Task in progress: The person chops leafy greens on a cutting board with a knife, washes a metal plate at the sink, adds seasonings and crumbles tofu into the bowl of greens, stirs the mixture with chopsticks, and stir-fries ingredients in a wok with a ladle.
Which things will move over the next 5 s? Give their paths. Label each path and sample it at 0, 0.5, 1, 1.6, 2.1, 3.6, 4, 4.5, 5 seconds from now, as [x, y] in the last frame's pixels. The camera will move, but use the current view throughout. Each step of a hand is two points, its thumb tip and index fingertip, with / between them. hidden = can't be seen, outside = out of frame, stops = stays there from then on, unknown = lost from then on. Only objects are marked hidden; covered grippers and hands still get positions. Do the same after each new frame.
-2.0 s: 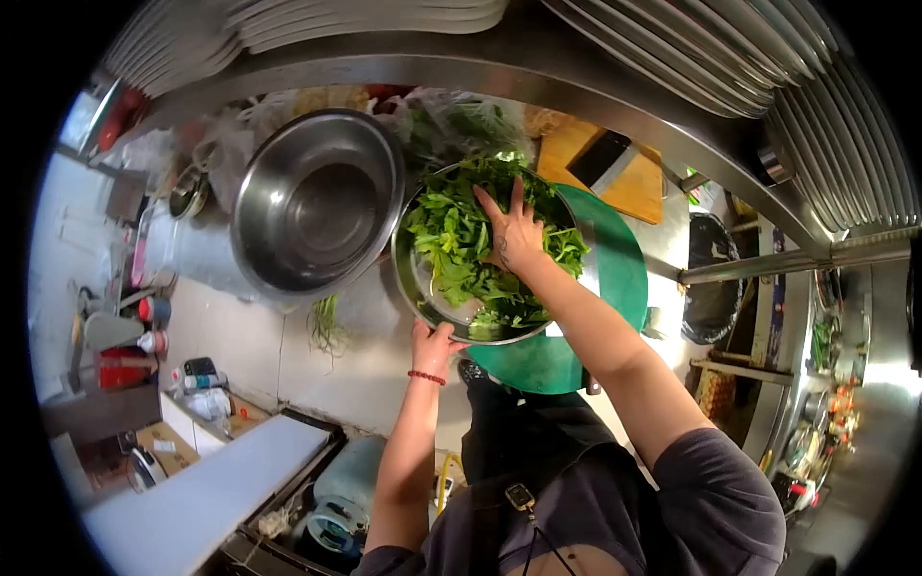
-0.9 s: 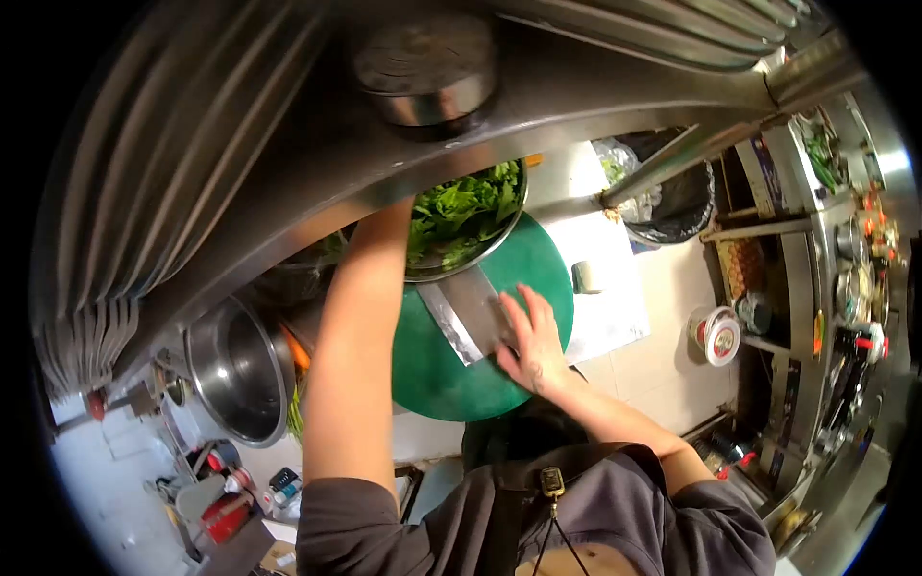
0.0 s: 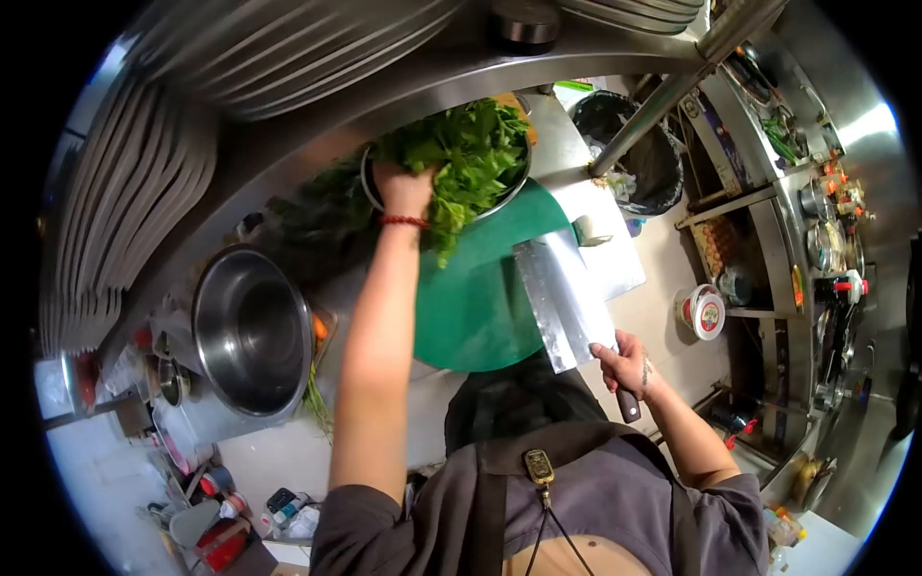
cleaver with wooden handle: [566, 302] [535, 293] [463, 253] [460, 244] [453, 252] [475, 278] [462, 313] [462, 308] [461, 304]
bunch of leafy greens: [449, 180] [460, 269] [459, 285] [466, 285] [465, 281] [475, 280] [469, 276] stops
left hand: [433, 158]/[404, 136] [439, 294]/[432, 277] [449, 314]/[444, 300] [439, 311]/[440, 294] [447, 327]/[443, 302] [437, 301]/[407, 279] [448, 307]/[442, 270] stops
right hand: [594, 348]/[598, 352] [586, 348]/[602, 353] [517, 274]/[520, 266] [518, 262]/[521, 252] [525, 278]/[523, 267] [527, 326]/[536, 315] [546, 257]/[545, 246] [542, 251]/[539, 246] [519, 353]/[513, 307]

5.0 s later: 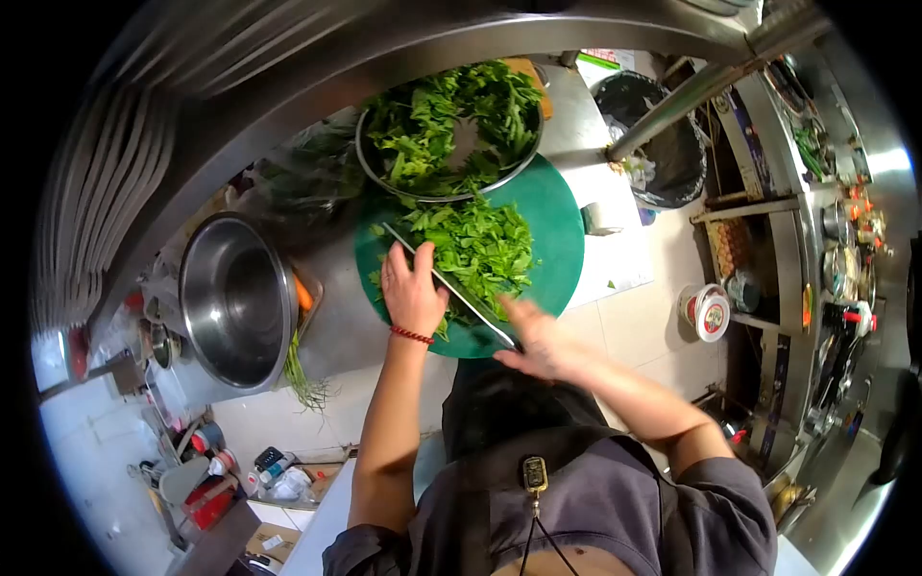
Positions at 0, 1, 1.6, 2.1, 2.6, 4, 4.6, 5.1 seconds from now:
cleaver with wooden handle: [449, 288] [428, 284] [457, 256] [448, 296] [470, 229] [488, 311] [414, 312] [565, 261]
bunch of leafy greens: [470, 252] [470, 252] [470, 252] [470, 252] [463, 263] [443, 269] [254, 306] [245, 307]
left hand: [439, 286]/[429, 247] [430, 335]/[375, 301] [434, 332]/[389, 299] [418, 365]/[365, 340] [458, 331]/[396, 283] [474, 354]/[437, 313] [238, 312]/[219, 290] [456, 221]/[409, 191]
right hand: [505, 349]/[505, 298] [492, 315]/[494, 303] [532, 263]/[521, 251] [536, 313]/[524, 297] [548, 244]/[534, 229] [473, 373]/[474, 355] [459, 369]/[458, 345] [569, 308]/[576, 298]

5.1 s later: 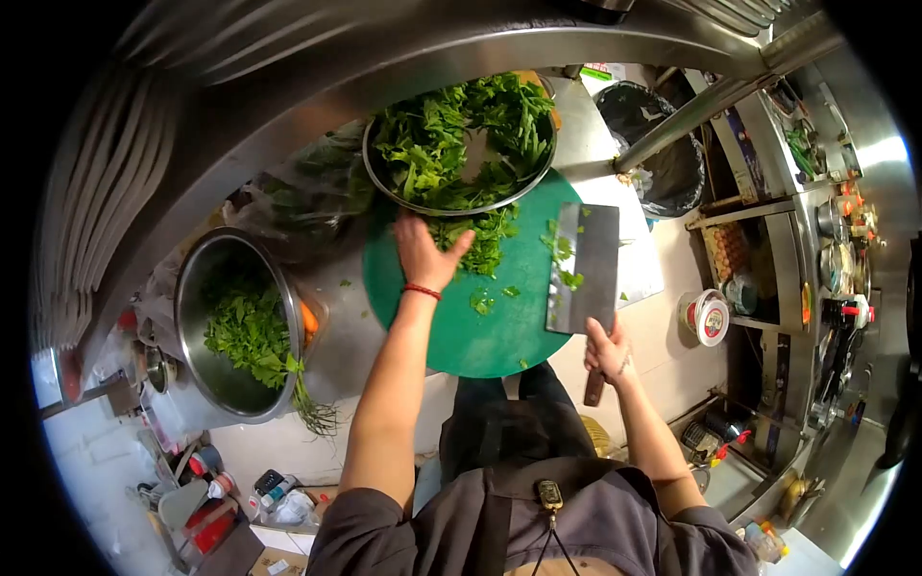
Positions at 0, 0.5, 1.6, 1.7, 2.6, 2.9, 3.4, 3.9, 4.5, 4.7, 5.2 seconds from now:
cleaver with wooden handle: [583, 274] [425, 311] [563, 307] [565, 305] [575, 296] [575, 300] [582, 298] [490, 273] [480, 252] [472, 259] [491, 234]
small heap of chopped greens: [475, 238] [389, 298] hidden hidden hidden hidden hidden hidden hidden hidden hidden
bunch of leafy greens: hidden hidden [502, 129] [507, 127] [482, 142] [484, 146] [466, 283] [455, 298] [463, 293] [463, 294] [467, 283]
left hand: [474, 235]/[423, 205] [439, 327]/[382, 301] [524, 77]/[468, 68] [508, 99]/[483, 71] [469, 131]/[444, 108] [484, 133]/[460, 116] [474, 295]/[467, 271] [448, 328]/[453, 314] [458, 308]/[458, 292] [455, 339]/[451, 310] [522, 359]/[534, 346]
right hand: [590, 321]/[595, 311] [465, 393]/[471, 377] [600, 359]/[614, 355] [605, 356]/[616, 350] [614, 348]/[624, 342] [612, 352]/[623, 347] [618, 359]/[630, 358] [539, 333]/[546, 318] [525, 310]/[533, 298] [535, 313]/[542, 301] [556, 274]/[561, 260]

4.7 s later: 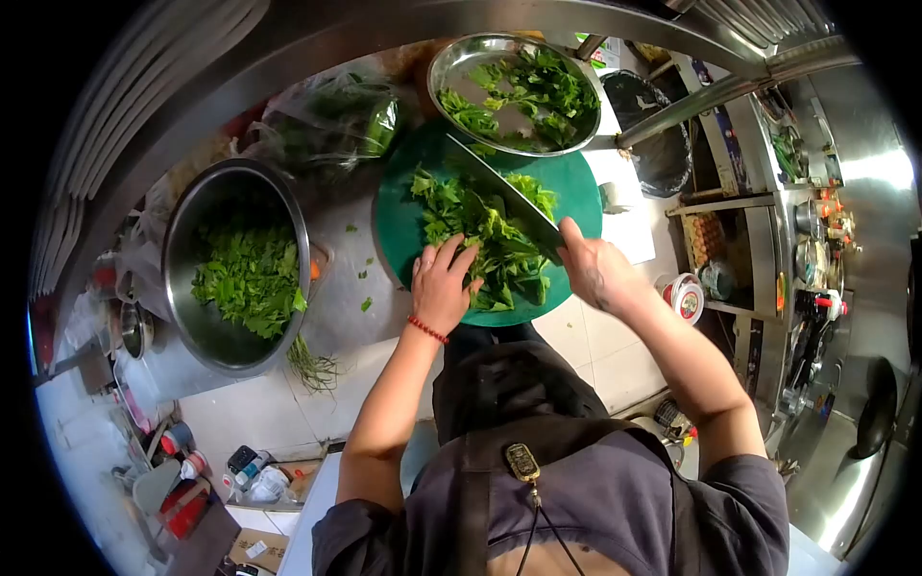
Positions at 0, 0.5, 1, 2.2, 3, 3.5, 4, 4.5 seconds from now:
cleaver with wooden handle: [507, 199] [516, 183] [531, 180] [480, 194] [498, 200] [475, 241] [509, 188] [537, 181]
bunch of leafy greens: [486, 238] [484, 232] [487, 235] [481, 219] [479, 222] [495, 222] stops
handful of leafy greens: [542, 94] [542, 94] [542, 94] [542, 94] [542, 94] [542, 94] [542, 94] [521, 102]
left hand: [476, 280]/[476, 250] [537, 306]/[549, 293] [463, 218]/[461, 184] [447, 284]/[440, 237] [471, 276]/[449, 240] [421, 289]/[403, 267] [404, 143]/[398, 123] [527, 99]/[519, 60]
right hand: [564, 253]/[571, 242] [576, 224]/[580, 212] [581, 222]/[587, 208] [544, 252]/[540, 233] [562, 244]/[563, 229] [538, 308]/[533, 289] [587, 220]/[564, 197] [592, 216]/[580, 204]

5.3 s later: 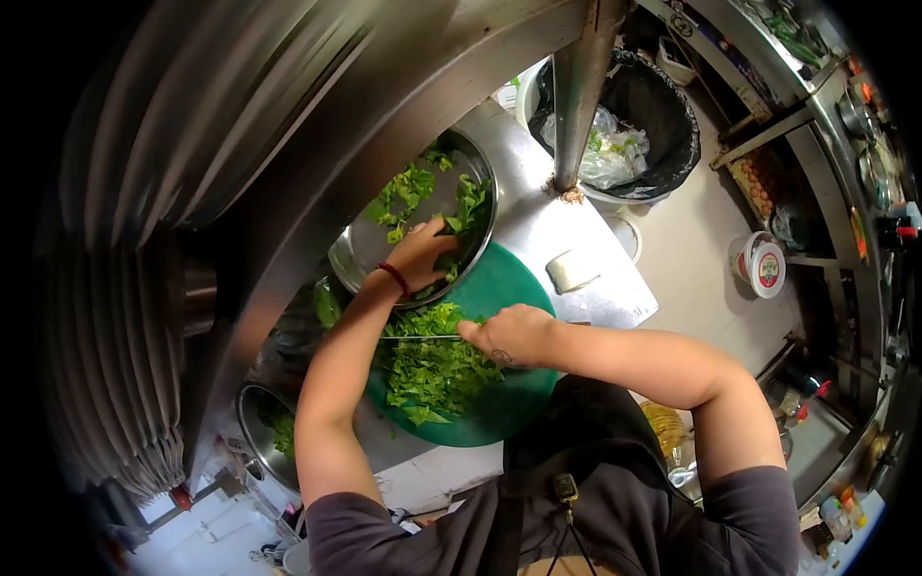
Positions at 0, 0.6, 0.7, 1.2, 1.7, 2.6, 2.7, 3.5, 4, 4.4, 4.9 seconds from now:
cleaver with wooden handle: [424, 338] [422, 338] [424, 336] [425, 333] [419, 326] [417, 339] [423, 340] [394, 394] [390, 397] [388, 396] [373, 402]
bunch of leafy greens: [435, 364] [435, 364] [435, 364] [435, 364] [435, 364] [435, 364] [435, 364] [412, 381] [407, 384] [402, 388] [408, 378]
handful of leafy greens: [447, 216] [431, 206] [435, 201] [453, 211] [438, 231] [371, 402] [397, 384] hidden hidden hidden hidden
left hand: [434, 273]/[453, 248] [415, 198]/[411, 165] [425, 186]/[410, 133] [454, 199]/[449, 182] [433, 217]/[428, 184] [369, 393]/[353, 391] [403, 383]/[389, 381] [409, 427]/[407, 419] [411, 441]/[400, 426] [383, 441]/[387, 443] [408, 408]/[377, 390]
right hand: [490, 342]/[484, 333] [490, 339]/[484, 332] [492, 339]/[482, 329] [493, 337]/[485, 328] [492, 331]/[484, 323] [494, 353]/[480, 335] [496, 373]/[490, 354] [447, 431]/[447, 421] [451, 445]/[442, 431] [444, 443]/[436, 428] [427, 435]/[422, 418]

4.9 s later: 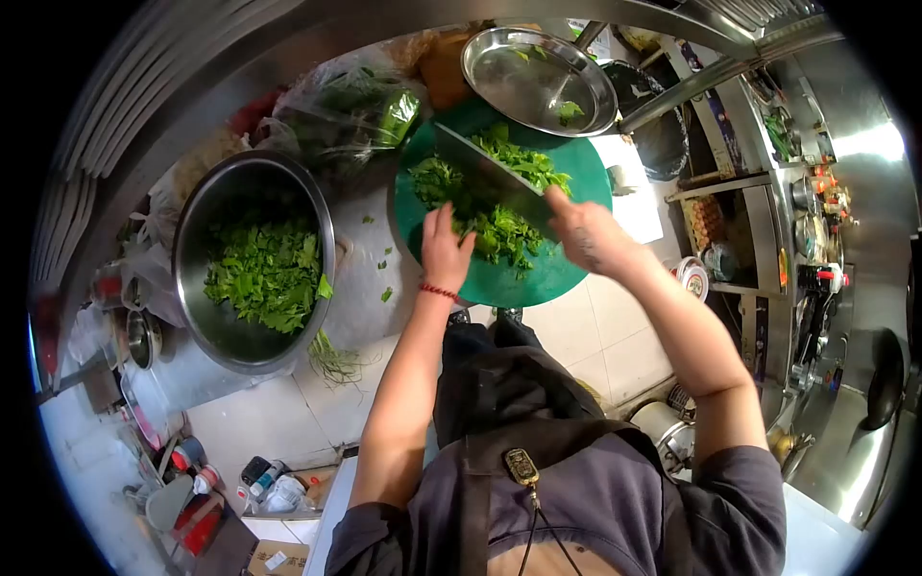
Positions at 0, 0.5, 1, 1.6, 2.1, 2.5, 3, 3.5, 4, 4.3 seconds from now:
cleaver with wooden handle: [497, 180] [492, 184] [472, 224] [506, 153] [517, 140] [502, 186] [550, 184] [572, 250] [603, 271] [633, 260]
bunch of leafy greens: [490, 199] [495, 199] [495, 199] [495, 199] [495, 199] [495, 199] [487, 198] [528, 202] [512, 195] [511, 201]
left hand: [471, 235]/[447, 201] [446, 247]/[445, 223] [451, 296]/[427, 264] [438, 283]/[425, 260] [446, 284]/[445, 266] [466, 247]/[469, 235] [550, 270]/[546, 231] [484, 180]/[493, 155] [536, 250]/[537, 221] [509, 212]/[515, 202]
right hand: [561, 223]/[561, 205] [563, 264]/[554, 237] [529, 274]/[527, 258] [567, 187]/[563, 173] [583, 168]/[581, 153] [574, 230]/[565, 213] [581, 249]/[584, 223] [650, 295]/[641, 280] [667, 293]/[665, 285] [645, 311]/[647, 320]

